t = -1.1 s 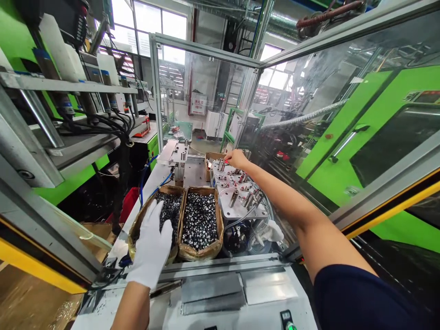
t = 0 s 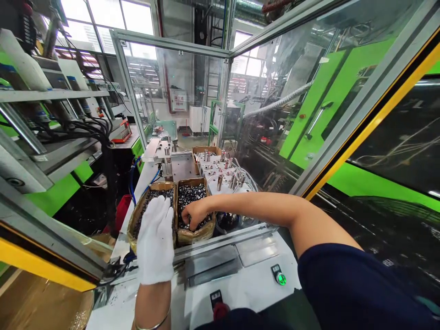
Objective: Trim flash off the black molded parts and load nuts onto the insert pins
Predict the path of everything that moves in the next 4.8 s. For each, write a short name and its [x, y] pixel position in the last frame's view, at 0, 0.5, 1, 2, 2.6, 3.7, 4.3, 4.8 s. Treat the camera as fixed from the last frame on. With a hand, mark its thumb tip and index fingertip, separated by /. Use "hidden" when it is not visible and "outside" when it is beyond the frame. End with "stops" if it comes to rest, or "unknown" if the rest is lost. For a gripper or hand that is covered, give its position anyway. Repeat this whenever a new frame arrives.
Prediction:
left hand: [164, 214]/[162, 200] [176, 202]/[185, 197] [194, 203]/[192, 196] [186, 195]/[188, 193] [195, 200]/[194, 195] [198, 201]/[194, 194] [192, 198]/[193, 192] [189, 197]/[192, 185]
right hand: [193, 231]/[190, 227] [191, 200]/[188, 202] [217, 162]/[215, 164] [198, 195]/[197, 198] [217, 159]/[214, 159] [212, 170]/[209, 171] [218, 171]/[215, 169] [200, 197]/[198, 199]

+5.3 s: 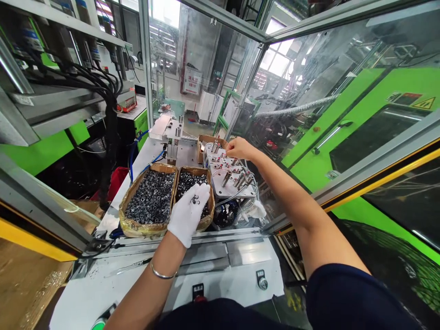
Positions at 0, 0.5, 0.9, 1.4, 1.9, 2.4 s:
right hand: [227, 156]/[225, 158] [227, 163]/[226, 164] [228, 163]/[226, 164] [212, 166]/[211, 167] [229, 164]/[227, 166] [236, 170]/[234, 169]

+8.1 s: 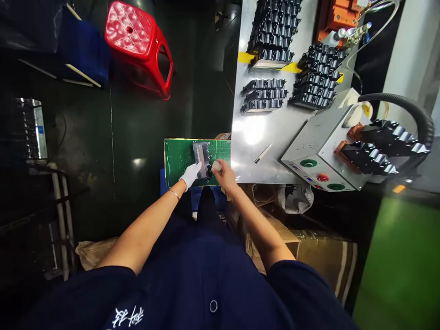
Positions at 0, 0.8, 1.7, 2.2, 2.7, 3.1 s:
right hand: [213, 170]/[216, 162] [201, 151]/[205, 151] [201, 159]/[204, 159] [200, 146]/[203, 146] [200, 147]/[204, 147] [209, 183]/[211, 184]

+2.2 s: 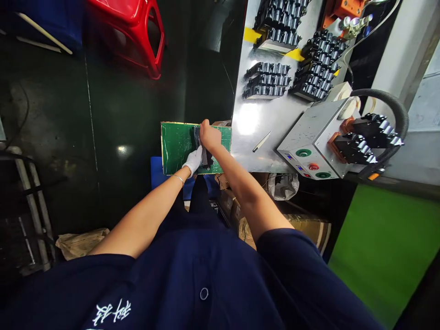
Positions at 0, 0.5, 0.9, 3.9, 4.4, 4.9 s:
right hand: [201, 130]/[204, 131] [201, 132]/[204, 133] [209, 170]/[210, 172] unknown

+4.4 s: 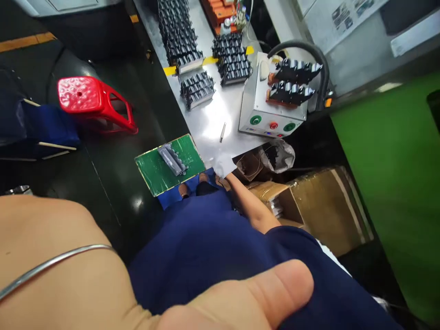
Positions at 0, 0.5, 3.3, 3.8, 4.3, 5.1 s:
black molded plastic part: [173, 159] [173, 159] [173, 159] [172, 160] [173, 155] [211, 154]
slim trimming knife: [223, 132] [223, 132] [223, 132] [223, 132] [225, 138] [231, 156]

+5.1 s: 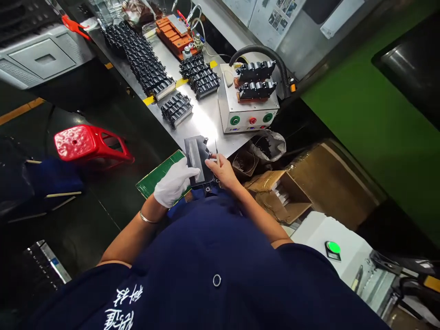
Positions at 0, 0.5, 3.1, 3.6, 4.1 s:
black molded plastic part: [199, 161] [193, 165] [182, 179] [187, 172] [179, 175]
slim trimming knife: [218, 158] [210, 162] [195, 180] [218, 190] [206, 183]
left hand: [204, 169]/[205, 158] [198, 172]/[200, 164] [174, 153]/[177, 156] [197, 182]/[197, 171] [180, 177]/[181, 152]
right hand: [205, 160]/[208, 160] [200, 163]/[203, 163] [187, 183]/[194, 176] [201, 155]/[202, 168] [190, 173]/[193, 169]

